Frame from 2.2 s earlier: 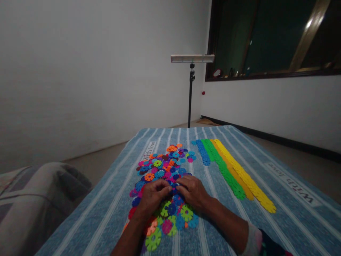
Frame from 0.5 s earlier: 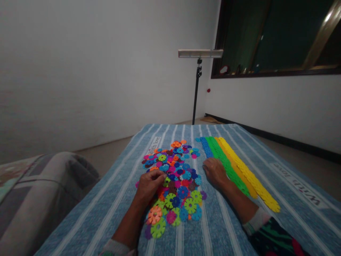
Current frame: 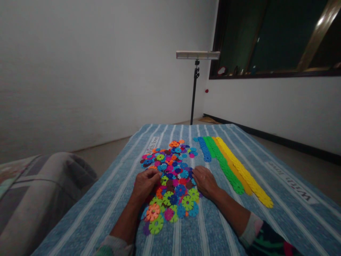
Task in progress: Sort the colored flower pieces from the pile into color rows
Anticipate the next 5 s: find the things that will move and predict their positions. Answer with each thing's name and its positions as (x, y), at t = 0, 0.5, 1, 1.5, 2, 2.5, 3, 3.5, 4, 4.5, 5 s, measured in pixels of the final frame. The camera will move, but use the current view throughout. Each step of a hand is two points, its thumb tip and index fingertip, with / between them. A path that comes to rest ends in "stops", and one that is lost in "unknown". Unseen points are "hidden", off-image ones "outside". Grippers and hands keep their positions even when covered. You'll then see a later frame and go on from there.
right hand: (194, 175)/(192, 176) (198, 171)/(198, 173) (206, 175)/(205, 177) (210, 183)/(208, 186) (213, 192)/(212, 195) (217, 197)/(216, 203) (200, 190)/(202, 195) (183, 193)/(186, 190) (182, 193)/(184, 188) (180, 197)/(182, 189) (184, 189)/(181, 186)

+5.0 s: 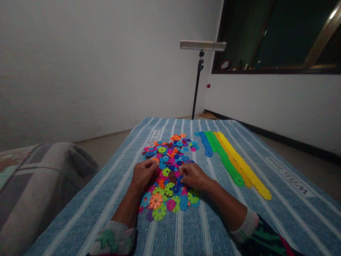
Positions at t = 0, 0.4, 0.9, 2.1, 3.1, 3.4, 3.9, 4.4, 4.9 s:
blue flower piece: (181, 178) (208, 153) (209, 154) (210, 158) stops
left hand: (160, 164)/(158, 168) (160, 164)/(158, 167) (161, 164)/(158, 168) (162, 164)/(160, 168) (162, 164)/(160, 169) (159, 164)/(157, 168) (146, 165)/(148, 165) (142, 166)/(144, 165) (145, 173)/(147, 172)
right hand: (185, 180)/(182, 177) (210, 151)/(207, 151) (213, 151)/(208, 150) (195, 189)/(191, 185) (192, 206)/(190, 195) (192, 196)/(190, 190) (196, 187)/(194, 188) (197, 188)/(193, 188) (178, 200)/(173, 194)

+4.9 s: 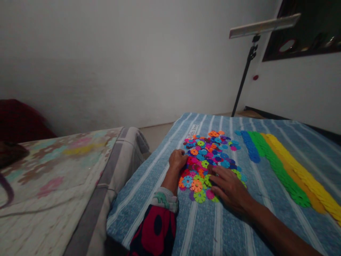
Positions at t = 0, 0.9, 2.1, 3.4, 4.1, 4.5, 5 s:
blue flower piece: hidden hidden (217, 159) hidden (254, 158) stops
left hand: (185, 156)/(186, 155) (184, 157)/(185, 158) (212, 158)/(210, 160) (182, 149)/(183, 150) (185, 151)/(185, 145) (189, 145)/(187, 143) (189, 144)/(191, 141)
right hand: (215, 186)/(210, 180) (208, 178)/(209, 179) (224, 159)/(221, 161) (242, 160)/(240, 161) (234, 163)/(232, 165) (234, 163)/(230, 165) (232, 161)/(230, 163)

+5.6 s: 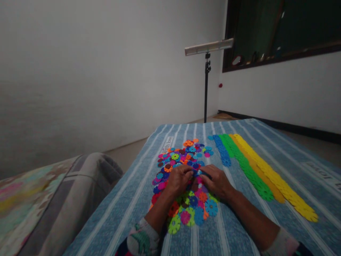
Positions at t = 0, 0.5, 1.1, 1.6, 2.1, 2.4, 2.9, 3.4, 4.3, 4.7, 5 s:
blue flower piece: (195, 172) (208, 164) (226, 162) (227, 164) stops
left hand: (191, 173)/(193, 177) (191, 171)/(194, 174) (174, 163)/(177, 164) (171, 166)/(174, 164) (191, 183)/(192, 185) (185, 177)/(184, 183) (191, 183)/(190, 188) (175, 174)/(176, 166) (171, 181)/(171, 181) (168, 176)/(170, 174) (166, 174)/(169, 170)
right hand: (202, 175)/(198, 171) (213, 164)/(210, 166) (232, 160)/(230, 164) (221, 164)/(218, 164) (205, 176)/(203, 178) (206, 176)/(203, 177) (205, 177)/(204, 178) (205, 177)/(204, 178) (205, 177)/(203, 179) (207, 177)/(204, 178) (193, 191)/(190, 190)

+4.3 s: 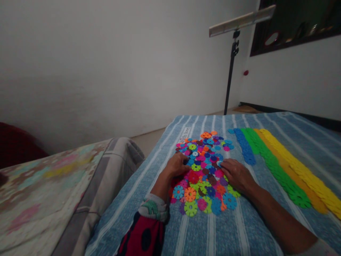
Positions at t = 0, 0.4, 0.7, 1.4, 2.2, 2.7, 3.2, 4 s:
left hand: (187, 167)/(186, 168) (184, 163)/(186, 161) (182, 161)/(185, 157) (182, 159)/(185, 156) (182, 157)/(184, 156) (183, 155)/(184, 154) (188, 155)/(188, 149) (202, 163)/(201, 164)
right hand: (222, 168)/(219, 170) (223, 169)/(220, 169) (209, 180)/(205, 178) (194, 188)/(194, 186) (194, 185)/(196, 186) (207, 171)/(206, 174) (207, 171)/(207, 172) (206, 171)/(204, 173)

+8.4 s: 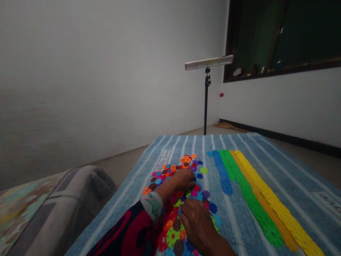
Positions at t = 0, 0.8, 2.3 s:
left hand: (193, 184)/(192, 184) (183, 186)/(186, 188) (180, 197)/(181, 199)
right hand: (184, 214)/(181, 217) (207, 247)/(199, 234) (213, 225)/(206, 228)

